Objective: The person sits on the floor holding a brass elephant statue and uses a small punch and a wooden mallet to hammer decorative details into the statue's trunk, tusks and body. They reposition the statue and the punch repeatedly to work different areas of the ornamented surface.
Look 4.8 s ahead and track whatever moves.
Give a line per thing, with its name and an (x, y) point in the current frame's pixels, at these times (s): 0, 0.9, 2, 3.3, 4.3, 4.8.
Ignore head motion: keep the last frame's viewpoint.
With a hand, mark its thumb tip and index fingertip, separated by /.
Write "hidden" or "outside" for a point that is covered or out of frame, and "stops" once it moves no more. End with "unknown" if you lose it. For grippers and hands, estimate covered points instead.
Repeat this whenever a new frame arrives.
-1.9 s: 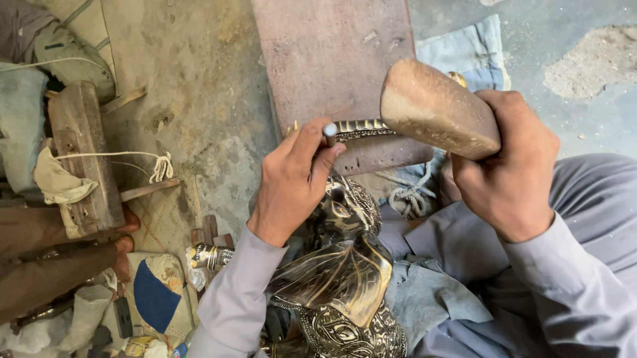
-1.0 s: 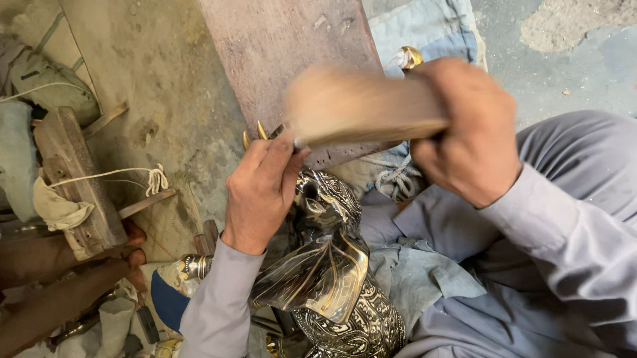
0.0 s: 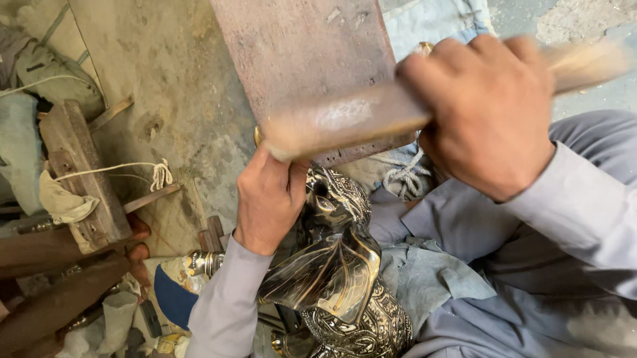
wooden mallet: (433, 99) (393, 80) (389, 58) (399, 65) (415, 50) (435, 72)
small metal punch: hidden (309, 146) (306, 138) (312, 136) (327, 131) (335, 139)
left hand: (307, 151)/(300, 132) (318, 156)/(308, 140) (314, 150)/(301, 136) (328, 151)/(308, 136) (342, 150)/(320, 129) (346, 153)/(326, 129)
right hand: (426, 121)/(411, 70) (430, 114)/(413, 69) (429, 89)/(418, 49) (446, 79)/(420, 42) (468, 76)/(452, 38) (477, 75)/(452, 37)

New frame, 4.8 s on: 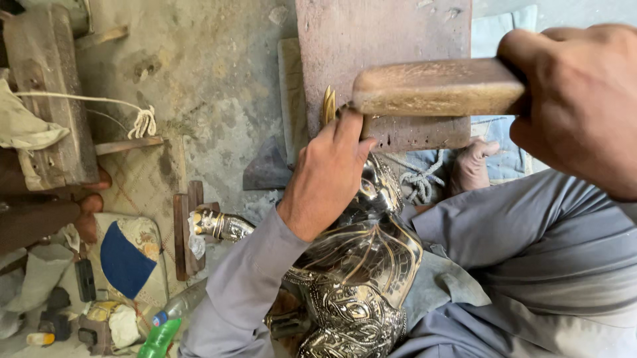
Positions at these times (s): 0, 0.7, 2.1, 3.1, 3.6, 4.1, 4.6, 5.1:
wooden mallet: (483, 87) (513, 90) (474, 97) (476, 109) (528, 92) (469, 96) (490, 55) (486, 104)
small metal punch: (365, 127) (352, 119) (357, 119) (351, 121) (338, 118) (342, 120) (350, 113) (356, 125)
left hand: (372, 144)/(360, 116) (358, 138)/(346, 107) (360, 141)/(350, 116) (351, 138)/(347, 104) (351, 134)/(333, 107) (350, 133)/(342, 98) (356, 136)/(345, 104) (359, 139)/(355, 108)
right hand: (520, 100)/(511, 60) (497, 158)/(518, 67) (523, 116)/(511, 47) (524, 134)/(527, 64) (550, 135)/(564, 70) (498, 127)/(493, 74) (499, 107)/(491, 61) (504, 115)/(495, 58)

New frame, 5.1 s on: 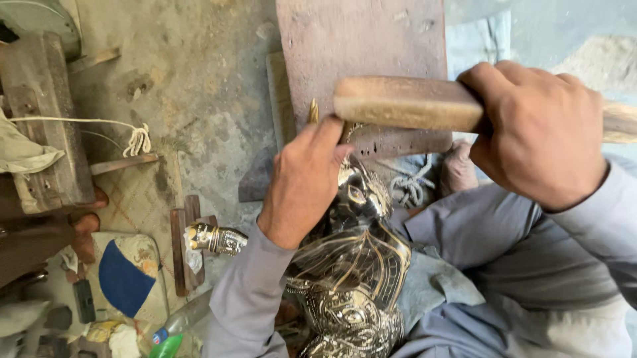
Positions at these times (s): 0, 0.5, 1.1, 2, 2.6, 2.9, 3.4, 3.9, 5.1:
wooden mallet: (468, 107) (474, 96) (500, 51) (492, 53) (471, 100) (468, 94) (480, 85) (439, 69) (442, 79)
small metal punch: (345, 133) (349, 133) (350, 129) (355, 129) (354, 138) (355, 135) (336, 121) (335, 119) (322, 130)
left hand: (349, 147)/(343, 117) (354, 149)/(343, 120) (357, 147)/(344, 119) (361, 149)/(347, 127) (362, 151)/(349, 130) (362, 153)/(346, 130) (350, 136)/(330, 126) (339, 132)/(329, 106) (335, 136)/(318, 126)
right hand: (486, 117)/(474, 64) (504, 111)/(498, 71) (495, 118)/(500, 66) (508, 101)/(506, 55) (508, 112)/(499, 63) (498, 101)/(488, 69) (512, 116)/(506, 63) (467, 111)/(465, 62) (450, 86)/(448, 37)

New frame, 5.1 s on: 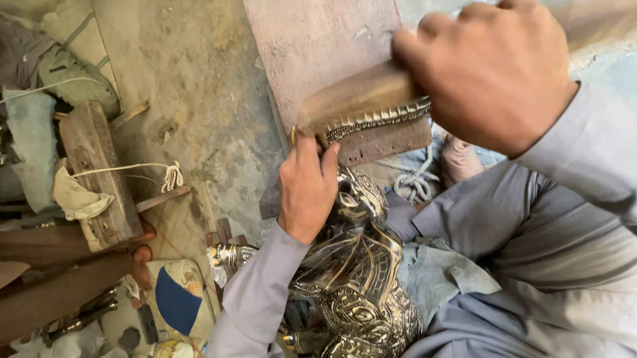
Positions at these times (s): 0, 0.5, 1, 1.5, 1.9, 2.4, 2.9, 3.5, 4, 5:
wooden mallet: (418, 78) (385, 56) (410, 67) (397, 45) (400, 41) (415, 76) (430, 91) (572, 180) (511, 146) (377, 163)
small metal punch: (322, 142) (321, 136) (324, 142) (324, 135) (328, 134) (337, 140) (344, 146) (339, 155) (358, 162) hidden
left hand: (336, 146)/(318, 140) (337, 147)/(319, 144) (337, 148)/(317, 140) (340, 147)/(321, 136) (345, 147)/(325, 134) (350, 151)/(329, 129) (353, 153)/(338, 134) (356, 174)/(337, 145) (368, 185)/(357, 158) (367, 207)/(354, 186)
right hand: (428, 82)/(413, 39) (416, 83)/(407, 52) (413, 62)/(418, 38) (416, 66)/(403, 38) (427, 67)/(414, 35) (431, 75)/(412, 44) (466, 98)/(453, 76) (539, 223)/(573, 173) (511, 194)/(533, 136) (397, 141)/(387, 127)

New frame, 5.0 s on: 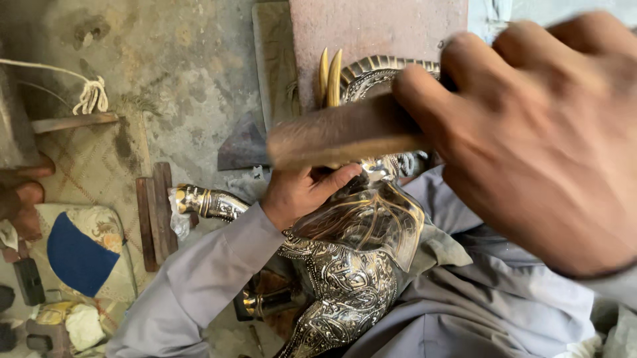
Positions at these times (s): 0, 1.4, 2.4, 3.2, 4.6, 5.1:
wooden mallet: (408, 121) (452, 209) (526, 195) (439, 104) (472, 127) (481, 101)
small metal punch: hidden (409, 182) (345, 118) (347, 149) hidden (346, 157)
left hand: (352, 173)/(344, 148) (387, 178)/(400, 175) (365, 146)/(358, 119) (358, 168)/(350, 152) (362, 175)/(351, 155) (359, 174)/(348, 158)
right hand: (439, 101)/(435, 81) (430, 249)/(462, 239) (472, 239)/(497, 225) (485, 121)/(478, 72) (520, 155)/(503, 97) (516, 138)/(511, 67)

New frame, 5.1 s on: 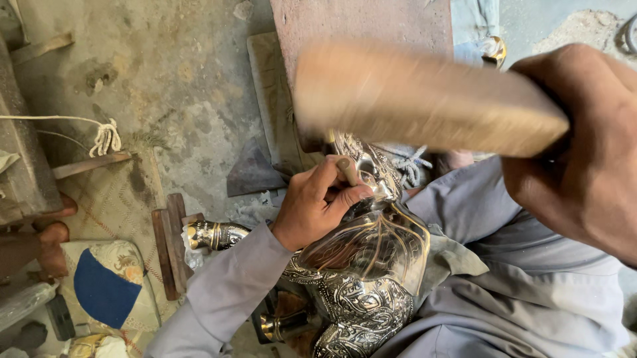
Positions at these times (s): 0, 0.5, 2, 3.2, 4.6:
wooden mallet: (478, 111) (453, 124) (454, 137) (427, 170) (458, 178)
small metal punch: (350, 174) (354, 181) hidden hidden (402, 168)
left hand: (365, 191)/(353, 175) (366, 193)/(354, 177) (369, 196)/(363, 178) (368, 200)/(367, 179) (390, 191)/(401, 157)
right hand: (518, 144)/(503, 76) (505, 144)/(480, 82) (493, 137)/(477, 99) (474, 164)/(471, 125) (462, 224)/(493, 199)

